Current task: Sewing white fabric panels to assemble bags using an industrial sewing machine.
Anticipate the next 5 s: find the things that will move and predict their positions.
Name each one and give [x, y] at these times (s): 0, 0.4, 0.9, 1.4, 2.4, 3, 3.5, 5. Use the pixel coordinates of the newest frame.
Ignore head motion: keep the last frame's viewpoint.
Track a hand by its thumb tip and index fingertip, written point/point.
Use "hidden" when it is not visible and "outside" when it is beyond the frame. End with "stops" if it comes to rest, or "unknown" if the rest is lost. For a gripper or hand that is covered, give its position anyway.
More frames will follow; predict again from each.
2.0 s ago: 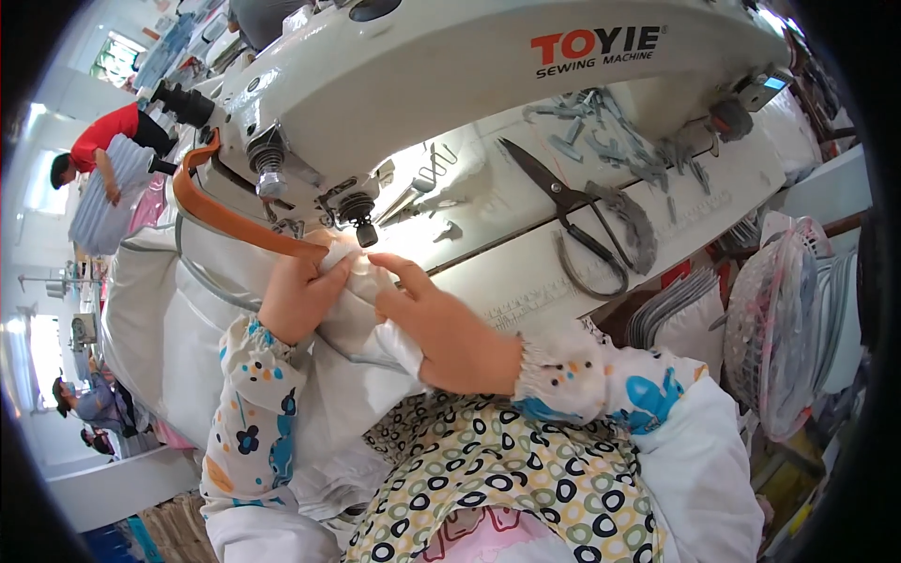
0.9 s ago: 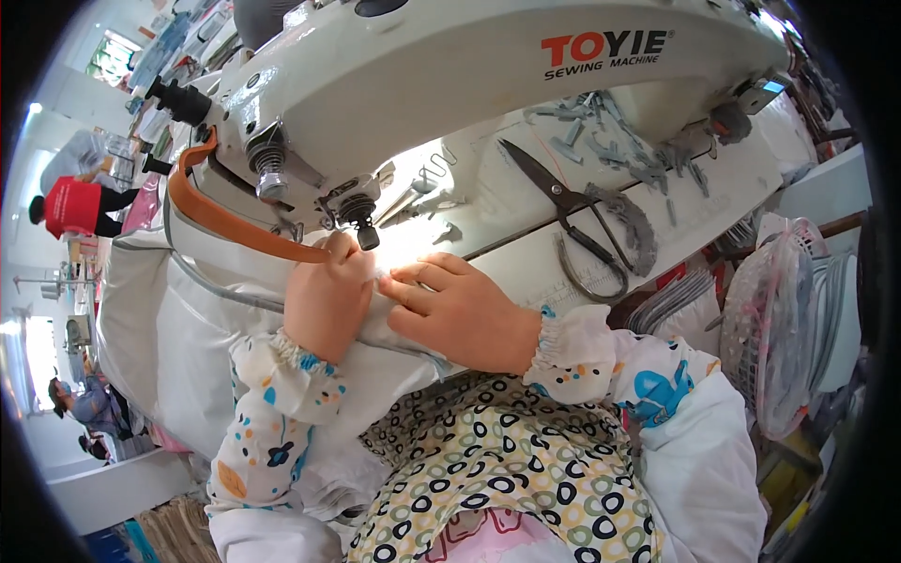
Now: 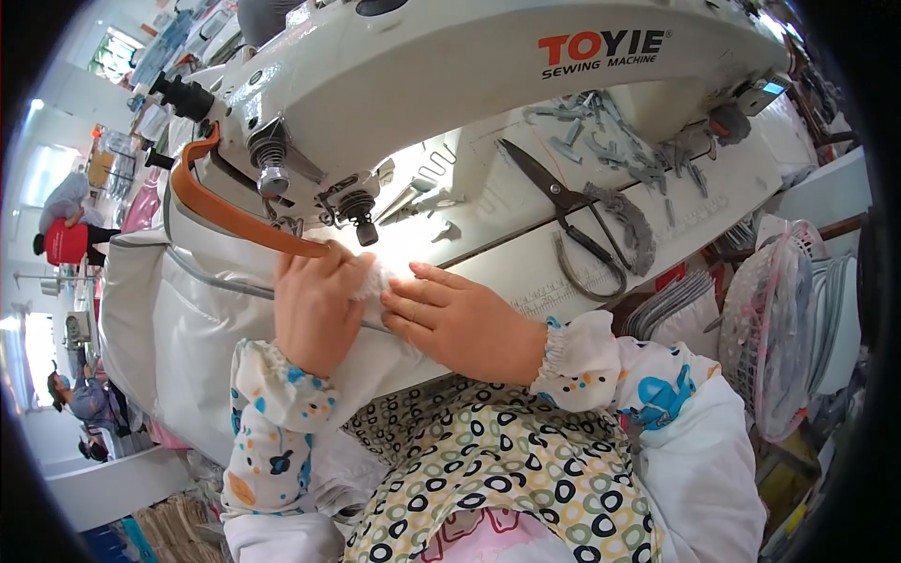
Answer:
white fabric bag with gray trim: [194, 321] [193, 313] [193, 304] [195, 308] [194, 296] [192, 295] [189, 291] [183, 284]
left hand: [354, 287]/[361, 258] [351, 269]/[356, 261] [327, 280]/[343, 260] [358, 272]/[359, 261] [357, 255]/[351, 255] [361, 259]/[363, 252] [355, 262]/[356, 250] [347, 235]/[343, 223]
right hand: [417, 333]/[396, 318] [417, 324]/[401, 301] [397, 334]/[390, 321] [396, 331]/[388, 317] [391, 339]/[367, 300] [387, 340]/[364, 297] [364, 339]/[354, 287] [411, 182]/[406, 174]

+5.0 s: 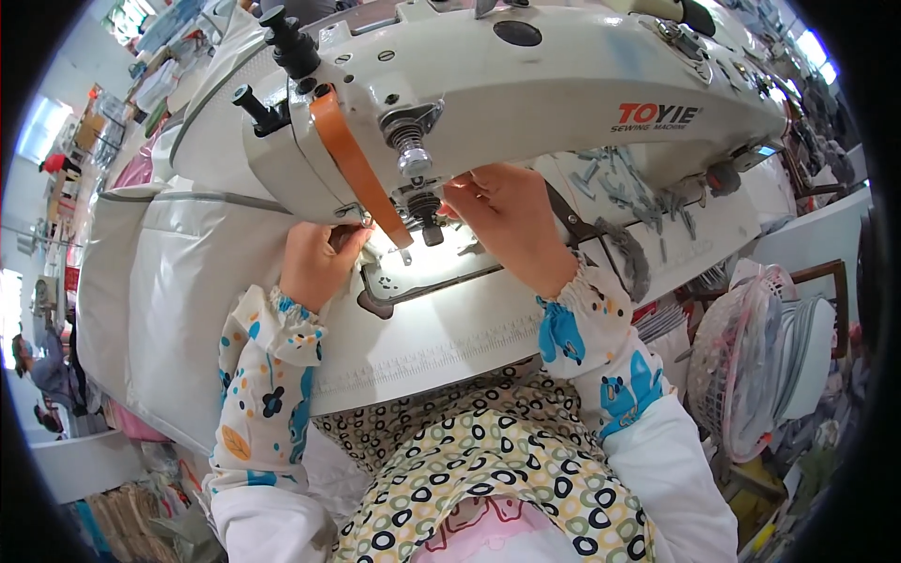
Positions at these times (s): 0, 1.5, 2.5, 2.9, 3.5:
white fabric bag with gray trim: [183, 260] [190, 258] [213, 291] [191, 290] [192, 298]
large black scissors: [580, 232] [418, 308] [558, 250] stops
left hand: [364, 236]/[361, 223] [346, 227]/[344, 218] [331, 288]/[337, 284] [318, 296]/[326, 295] [341, 273]/[344, 266]
right hand: [450, 194]/[444, 186] [429, 309]/[427, 353] [372, 312]/[369, 282] [361, 315]/[349, 290] [318, 352]/[302, 354]

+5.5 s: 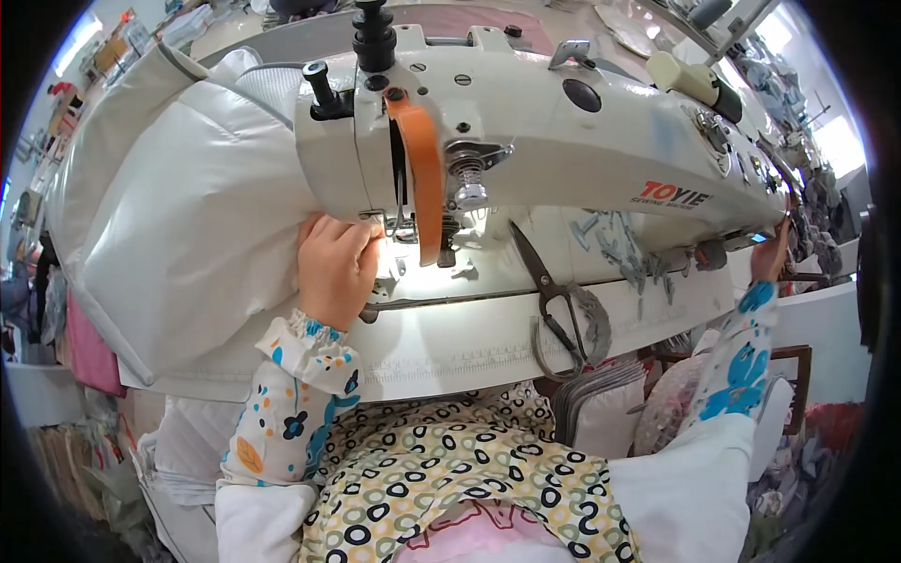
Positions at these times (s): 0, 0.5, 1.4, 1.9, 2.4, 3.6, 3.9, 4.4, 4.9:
white fabric bag with gray trim: [183, 211] [185, 214] [187, 219] [205, 232] [194, 221] [198, 221] [197, 227] [191, 215] [190, 221]
left hand: [377, 241]/[378, 238] [382, 237]/[379, 236] [377, 234]/[373, 232] [381, 263]/[374, 262] [378, 275]/[383, 255] [386, 278]/[393, 270] stops
right hand: [787, 221]/[787, 204] [801, 202]/[788, 196] [811, 186]/[807, 188] [570, 252]/[569, 244] [559, 184]/[561, 179] [437, 282]/[436, 274] [434, 285]/[431, 274] [422, 301]/[417, 283] [428, 296]/[423, 279]

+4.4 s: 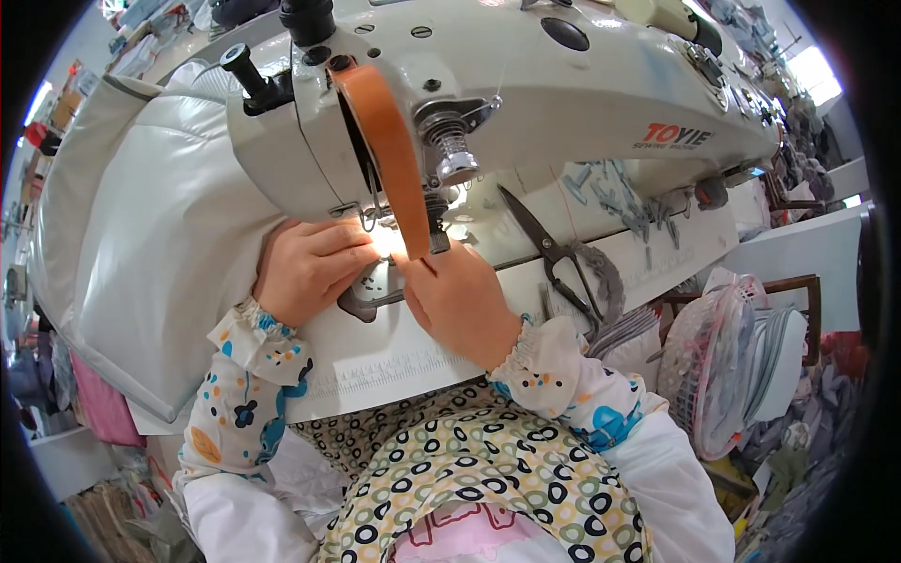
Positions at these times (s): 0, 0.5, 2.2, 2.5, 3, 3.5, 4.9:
white fabric bag with gray trim: [152, 236] [152, 243] [152, 251] [161, 253] [154, 248] [126, 254] [128, 281]
large black scissors: [553, 253] [553, 253] [553, 253] [545, 259] [533, 268] [522, 275] [521, 289]
left hand: [364, 265]/[374, 255] [362, 264]/[376, 257] [357, 254]/[359, 233] [367, 258]/[366, 235] [353, 269]/[352, 251] [391, 244]/[386, 246] [367, 225]/[352, 233]
right hand: [411, 278]/[402, 260] [416, 272]/[407, 254] [444, 281]/[440, 265] [490, 234]/[496, 246] [476, 224]/[475, 217] [512, 258]/[510, 241] [566, 354]/[566, 323]

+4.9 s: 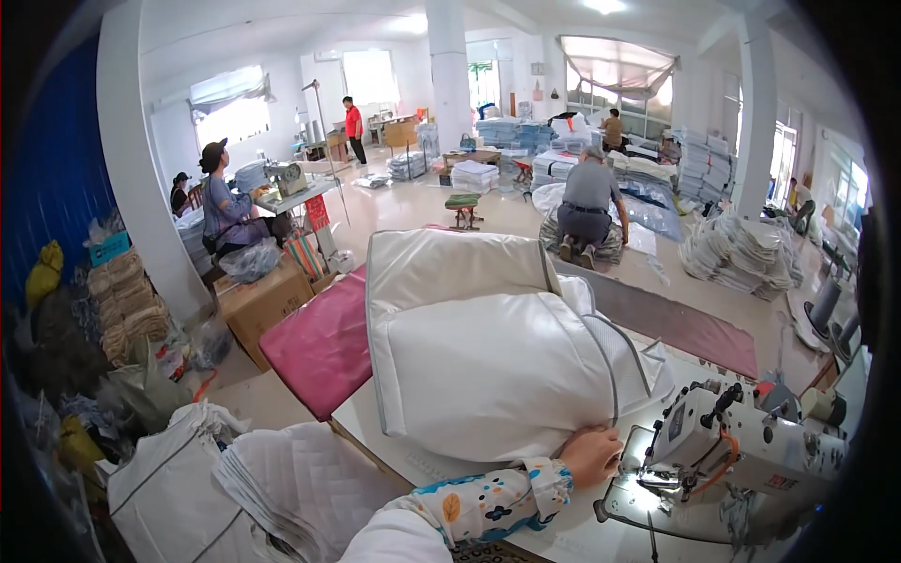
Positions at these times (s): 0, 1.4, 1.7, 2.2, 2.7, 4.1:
white fabric bag with gray trim: [493, 352] [491, 350] [516, 357] [536, 376] [527, 361] [548, 414]
large black scissors: [653, 546] [634, 552] outside [623, 528] [627, 528] outside
left hand: [618, 462]/[609, 460] [617, 465]/[610, 460] [618, 469]/[610, 464] [609, 454]/[602, 451] [602, 456]/[597, 453] [539, 504]/[531, 472]
right hand: outside outside outside [647, 529]/[576, 555] [653, 542]/[592, 561] outside

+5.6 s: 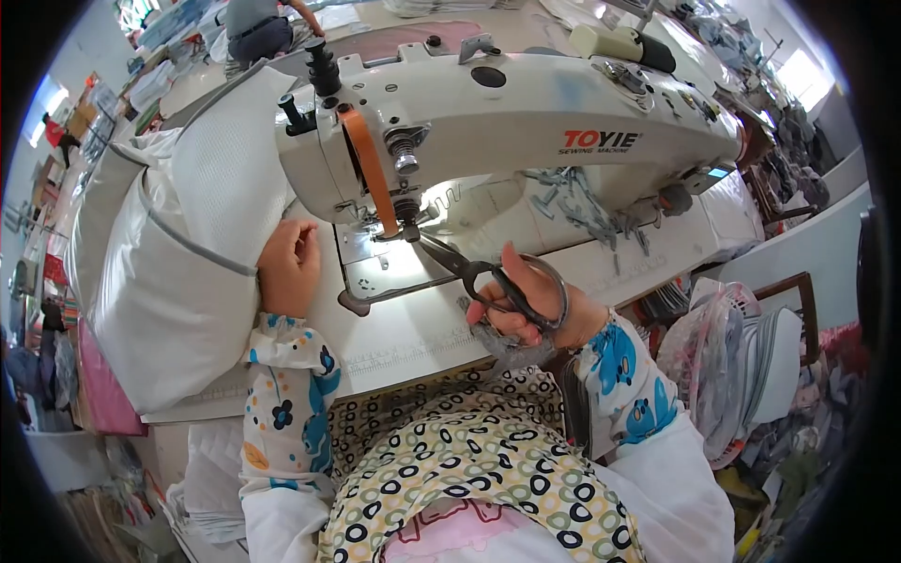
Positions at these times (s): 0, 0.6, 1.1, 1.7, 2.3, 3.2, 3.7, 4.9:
white fabric bag with gray trim: [186, 253] [186, 253] [186, 253] [186, 253] [186, 253] [186, 253] [186, 253] [135, 303]
large black scissors: [472, 272] [480, 267] [469, 272] [532, 250] stops
left hand: [311, 234]/[311, 230] [356, 247]/[354, 246] [366, 246]/[369, 243] [357, 246]/[352, 243] [369, 246]/[363, 240] [370, 226]/[362, 194] [406, 356]/[399, 326] [56, 409]/[49, 394]
right hand: [510, 234]/[477, 326] [517, 229]/[486, 321] [507, 234]/[476, 326] [645, 209]/[647, 199] [746, 195]/[737, 189] [434, 320]/[435, 316] [442, 323]/[448, 333] [237, 315]/[233, 289]

